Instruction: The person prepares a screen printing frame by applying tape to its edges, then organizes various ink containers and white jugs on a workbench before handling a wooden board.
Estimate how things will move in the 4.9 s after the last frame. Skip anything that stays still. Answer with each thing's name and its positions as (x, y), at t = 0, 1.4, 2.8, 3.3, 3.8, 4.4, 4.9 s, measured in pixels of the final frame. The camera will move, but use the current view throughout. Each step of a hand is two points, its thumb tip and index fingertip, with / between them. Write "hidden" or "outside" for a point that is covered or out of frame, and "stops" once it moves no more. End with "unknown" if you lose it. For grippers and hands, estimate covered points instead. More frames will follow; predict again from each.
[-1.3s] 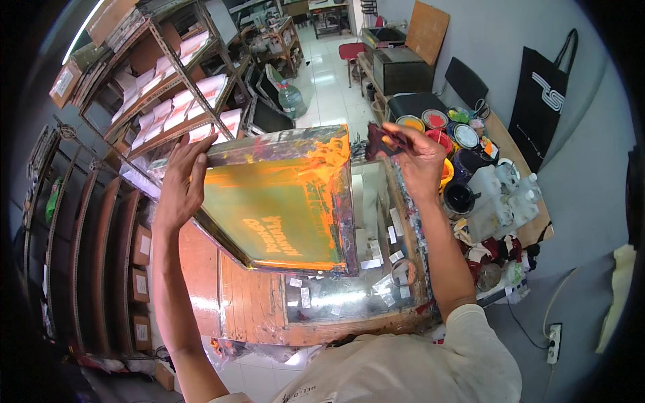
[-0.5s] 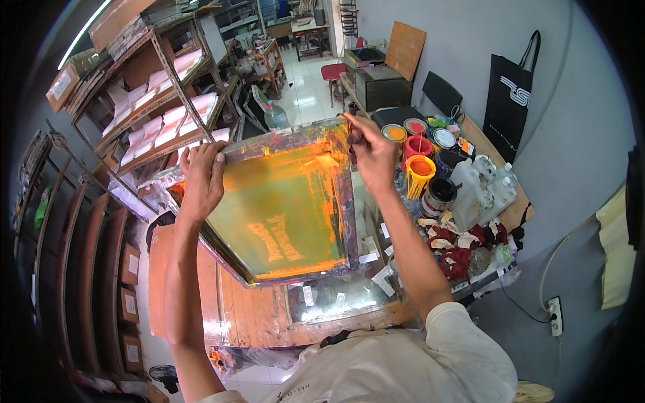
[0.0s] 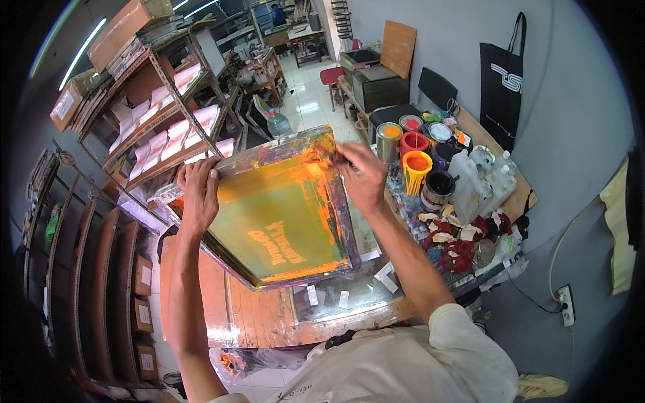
screen printing frame with green mesh and orange ink: (272, 214) (273, 217) (271, 227) (266, 230) (186, 251) (129, 308) (152, 283)
maroon ink-stained rag: (329, 154) (346, 110) (373, 127) (332, 165) (266, 301) (227, 368) (217, 364)
left hand: (212, 172)/(217, 160) (211, 186)/(212, 171) (205, 222)/(200, 191) (215, 201)/(208, 180) (143, 201)/(134, 207) (78, 272)/(90, 289) (86, 255)/(94, 262)
right hand: (341, 160)/(339, 144) (348, 115)/(341, 106) (382, 137)/(379, 126) (355, 167)/(354, 146) (282, 285)/(280, 286) (231, 367)/(238, 369) (267, 331)/(267, 327)

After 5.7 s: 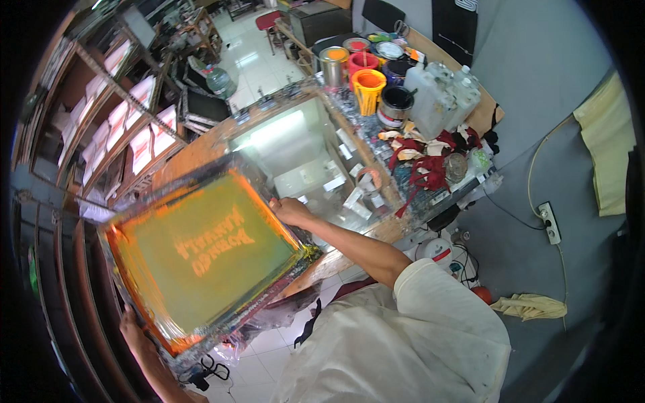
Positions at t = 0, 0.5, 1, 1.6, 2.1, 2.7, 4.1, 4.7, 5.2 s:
screen printing frame with green mesh and orange ink: (207, 257) (231, 262) (221, 271) (232, 276) (242, 270) (228, 285) (226, 287) (230, 286) (232, 284)
black and cream rag bunch: (488, 139) (488, 139) (485, 138) (491, 115) (364, 132) (207, 278) (170, 292) (193, 310) (223, 327)
left hand: (128, 305)/(137, 303) (158, 323)/(164, 323) (158, 316)/(163, 318) (169, 332)/(173, 332) (191, 333)/(198, 330) (212, 332)/(221, 336) (206, 336)/(217, 340) (212, 337)/(223, 340) (212, 335)/(221, 337)
right hand: (270, 201)/(280, 211) (283, 208)/(290, 209) (464, 138)/(462, 131) (501, 109)/(501, 99) (366, 113)/(348, 98) (225, 272)/(211, 270) (185, 293)/(180, 292) (211, 309)/(210, 311) (232, 318)/(226, 323)

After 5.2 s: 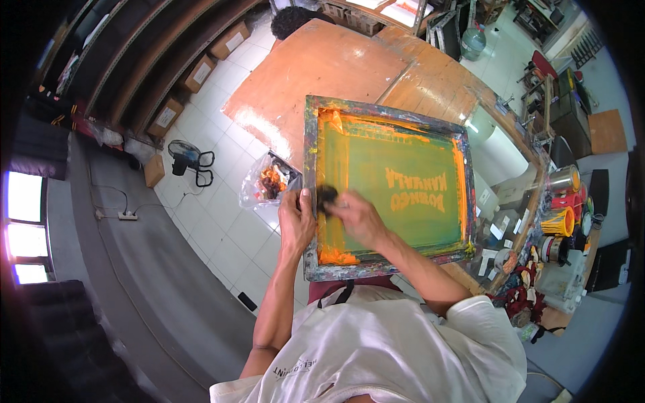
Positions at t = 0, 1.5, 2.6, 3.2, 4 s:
black and cream rag bunch: (326, 198) (327, 250) (344, 175) (352, 160) (309, 140)
left hand: (305, 189)/(304, 198) (305, 186)/(305, 202) (307, 193)/(306, 205) (307, 196)/(306, 208) (301, 196)/(300, 211)
right hand: (341, 201)/(330, 197) (340, 260)/(331, 260) (348, 175)/(347, 170) (358, 157)/(355, 152) (315, 151)/(310, 143)

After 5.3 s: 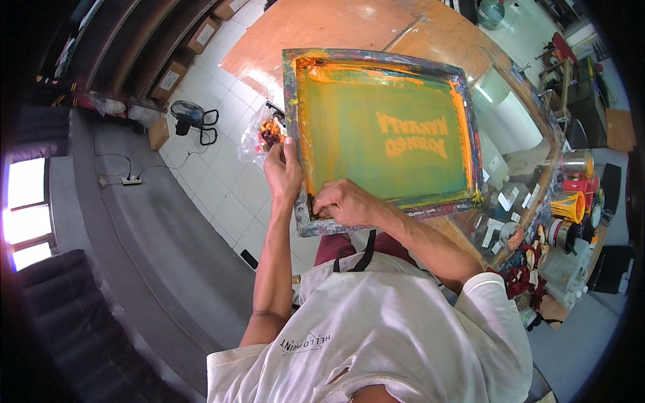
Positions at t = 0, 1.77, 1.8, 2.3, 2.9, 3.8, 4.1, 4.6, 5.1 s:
black and cream rag bunch: (316, 207) (319, 179) (312, 160) (359, 117) (357, 83) (392, 77) (306, 77) (317, 191) (336, 196)
left hand: (289, 140)/(292, 153) (290, 143)/(292, 153) (290, 142)/(291, 153) (288, 146)/(291, 159) (293, 148)/(292, 163) (295, 151)/(295, 162) (300, 152)/(295, 167) (288, 142)/(292, 159) (292, 125)/(290, 137)
right hand: (323, 210)/(317, 212) (321, 177)/(321, 176) (319, 164)/(320, 165) (361, 117)/(361, 111) (363, 82)/(358, 79) (395, 79)/(396, 74) (307, 78)/(306, 72) (322, 192)/(317, 191) (339, 195)/(331, 189)

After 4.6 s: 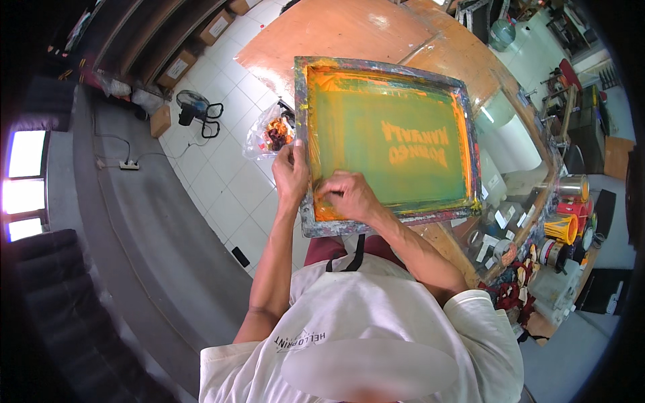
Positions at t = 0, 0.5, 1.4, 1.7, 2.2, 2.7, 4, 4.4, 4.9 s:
screen printing frame with green mesh and orange ink: (388, 146) (397, 140) (566, 146) (570, 143) (569, 167) (455, 148) (445, 107) (417, 154) (364, 51)
black and cream rag bunch: (322, 193) (344, 200) (588, 262) (591, 268) (561, 236) (532, 255) (299, 166) hidden hidden
left hand: (298, 142)/(300, 160) (307, 126)/(302, 138) (592, 87)/(610, 94) unknown
right hand: (327, 195)/(323, 193) (346, 198)/(339, 192) (590, 263)/(594, 264) (588, 272)/(594, 276) (564, 240)/(568, 237) (531, 255)/(536, 250) (303, 177)/(295, 173) (450, 250)/(426, 219) (452, 198)/(425, 163)

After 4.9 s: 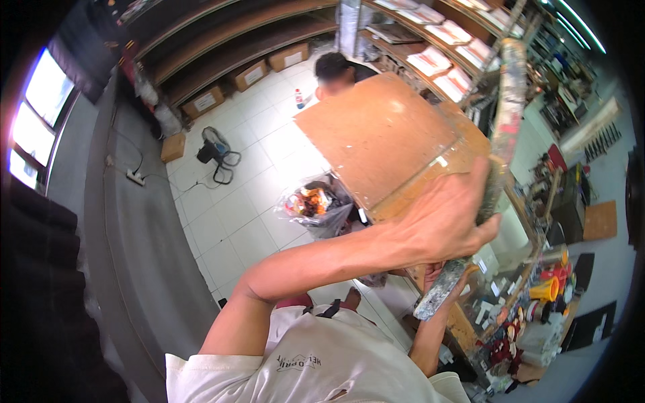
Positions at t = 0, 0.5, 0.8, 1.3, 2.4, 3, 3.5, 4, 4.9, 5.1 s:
screen printing frame with green mesh and orange ink: (489, 181) (225, 46) (184, 43) (202, 66) (335, 36) (402, 47) (429, 83) (443, 106) (477, 133) (481, 132)
left hand: (486, 217)/(473, 179) (211, 13)/(209, 13) (161, 21)/(161, 14) (184, 53)/(184, 47) (327, 27)/(333, 24) (402, 37)/(407, 36) (442, 69)/(444, 69) (449, 101)/(451, 99) (482, 127)/(479, 124) (484, 128)/(482, 124)
right hand: (477, 268)/(456, 244) (280, 118)/(263, 113) (187, 110)/(181, 119) (306, 93)/(301, 96) (359, 167)/(356, 153) (344, 157)/(350, 146) (325, 150)/(341, 149) (298, 156)/(318, 164) (357, 87)/(359, 114) (420, 90)/(413, 106)

